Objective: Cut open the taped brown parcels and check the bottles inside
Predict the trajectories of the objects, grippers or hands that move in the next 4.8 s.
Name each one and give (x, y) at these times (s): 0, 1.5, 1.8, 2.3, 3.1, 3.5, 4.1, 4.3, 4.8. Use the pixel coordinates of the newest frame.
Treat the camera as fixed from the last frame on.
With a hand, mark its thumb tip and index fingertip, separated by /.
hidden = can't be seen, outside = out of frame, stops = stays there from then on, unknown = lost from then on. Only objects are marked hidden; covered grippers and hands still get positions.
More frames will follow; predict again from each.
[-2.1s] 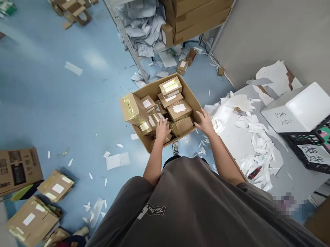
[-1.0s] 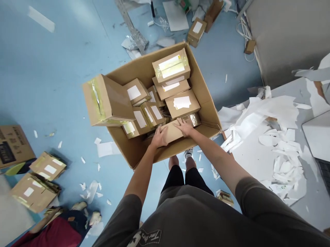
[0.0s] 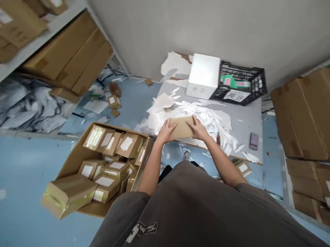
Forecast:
small taped brown parcel: (182, 128) (196, 131) stops
pile of white paper scraps: (180, 112) (180, 112) (180, 112) (191, 112) (173, 109) (165, 111) (164, 105) (164, 108) (163, 105)
left hand: (173, 140)/(177, 123) (188, 139)/(191, 124) (199, 131)/(197, 118) (199, 121)/(198, 112) (167, 113)/(161, 102) (165, 114)/(160, 106) (164, 125)/(159, 114) (166, 138)/(164, 128) (167, 129)/(167, 124)
right hand: (192, 136)/(185, 121) (202, 140)/(201, 126) (214, 131)/(219, 124) (208, 128)/(214, 120) (188, 113)/(189, 105) (173, 111)/(173, 103) (198, 120)/(203, 111) (214, 131)/(218, 128) (206, 142)/(211, 137)

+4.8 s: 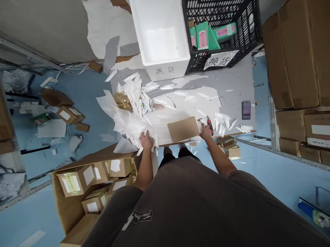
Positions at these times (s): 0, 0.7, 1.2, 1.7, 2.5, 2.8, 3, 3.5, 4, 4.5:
left hand: (150, 138)/(147, 131) (151, 141)/(150, 135) (144, 117)/(145, 108) (167, 122)/(169, 107) (148, 100)/(149, 92) (154, 109)/(149, 92) (176, 134)/(175, 115) (172, 140)/(179, 126) (184, 144)/(172, 131) (183, 142)/(183, 127)
right hand: (197, 133)/(202, 124) (195, 105)/(193, 103) (153, 97)/(153, 86) (184, 110)/(182, 95) (161, 97)/(158, 89) (170, 102)/(167, 88) (188, 125)/(186, 109) (189, 144)/(186, 128) (188, 142)/(183, 128) (187, 139)/(191, 122)

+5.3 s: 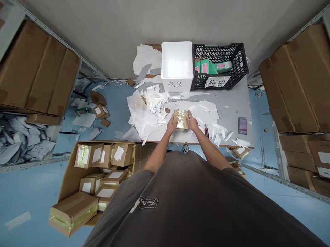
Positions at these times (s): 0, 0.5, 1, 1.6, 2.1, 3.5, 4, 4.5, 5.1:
small taped brown parcel: (181, 120) (182, 121) (182, 119) (181, 120) (180, 123) (182, 124) (179, 123) stops
red and black utility knife: (206, 131) (206, 131) (206, 131) (206, 131) (206, 131) (181, 116) (175, 118) (174, 122) (179, 122)
left hand: (178, 119)/(173, 113) (179, 123)/(175, 114) (182, 132)/(179, 120) (180, 125)/(175, 116) (179, 124)/(173, 114) (182, 135)/(177, 116) (174, 120)/(172, 111) (161, 113)/(164, 114) (150, 121)/(149, 108)
right hand: (186, 116)/(189, 110) (186, 122)/(187, 114) (185, 133)/(184, 122) (185, 123)/(186, 115) (184, 123)/(186, 113) (182, 118)/(183, 117) (179, 119)/(180, 118) (178, 120)/(179, 120) (182, 121)/(183, 121)

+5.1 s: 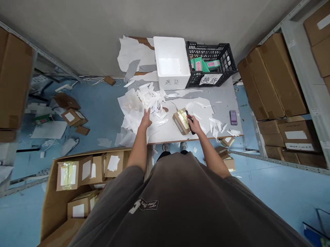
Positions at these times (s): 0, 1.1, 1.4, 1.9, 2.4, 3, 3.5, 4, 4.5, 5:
red and black utility knife: (190, 120) hidden hidden (204, 130) (195, 116) (199, 126) (201, 131) (206, 131) (199, 127) (198, 123)
left hand: (152, 122)/(148, 109) (185, 130)/(179, 114) (186, 131)/(180, 114) (187, 131)/(181, 114) (185, 132)/(187, 123) (182, 132)/(184, 125) (183, 132)/(184, 125) (187, 129)/(184, 119) (187, 128)/(182, 118) (186, 127)/(182, 119)
right hand: (188, 119)/(187, 118) (180, 121)/(183, 117) (191, 136)/(191, 133) (200, 130)/(201, 131) (189, 122)/(192, 118) (193, 128)/(194, 130) (191, 130)/(195, 132) (200, 129)/(200, 132) (195, 130)/(196, 128) unknown

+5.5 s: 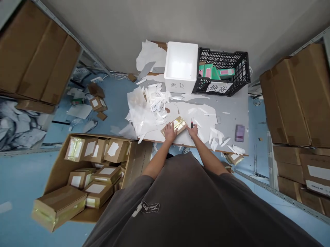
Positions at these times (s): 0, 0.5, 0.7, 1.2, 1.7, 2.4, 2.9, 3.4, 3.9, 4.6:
red and black utility knife: (192, 125) (192, 131) (191, 129) (192, 136) (191, 135) (189, 137) (190, 137) (191, 143) (197, 142) (189, 136)
left hand: (177, 131)/(174, 122) (175, 137)/(183, 135) (177, 138)/(181, 134) (178, 139)/(181, 131) (179, 139)/(181, 131) (179, 140)/(181, 134) (179, 140)/(181, 134) (179, 140)/(181, 133) (180, 135)/(181, 123) (180, 132)/(181, 124)
right hand: (185, 126)/(191, 126) (186, 132)/(191, 130) (186, 132)/(191, 130) (190, 136)/(191, 139) (190, 135)/(191, 137) (189, 137)/(190, 140) (189, 137)/(190, 141) (188, 140)/(189, 144) (197, 141)/(195, 144) (186, 138)/(188, 136)

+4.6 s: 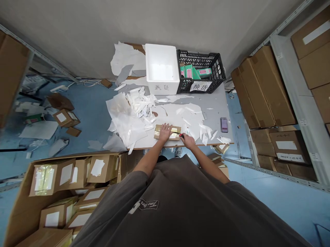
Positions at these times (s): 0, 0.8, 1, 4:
red and black utility knife: (181, 136) (191, 136) (182, 135) hidden
left hand: (172, 133)/(172, 125) (168, 133)/(169, 126) (169, 133)/(167, 127) (168, 137)/(165, 122)
right hand: (179, 138)/(181, 136) (188, 130)/(190, 133) (177, 136)/(182, 135) (162, 123)/(167, 122)

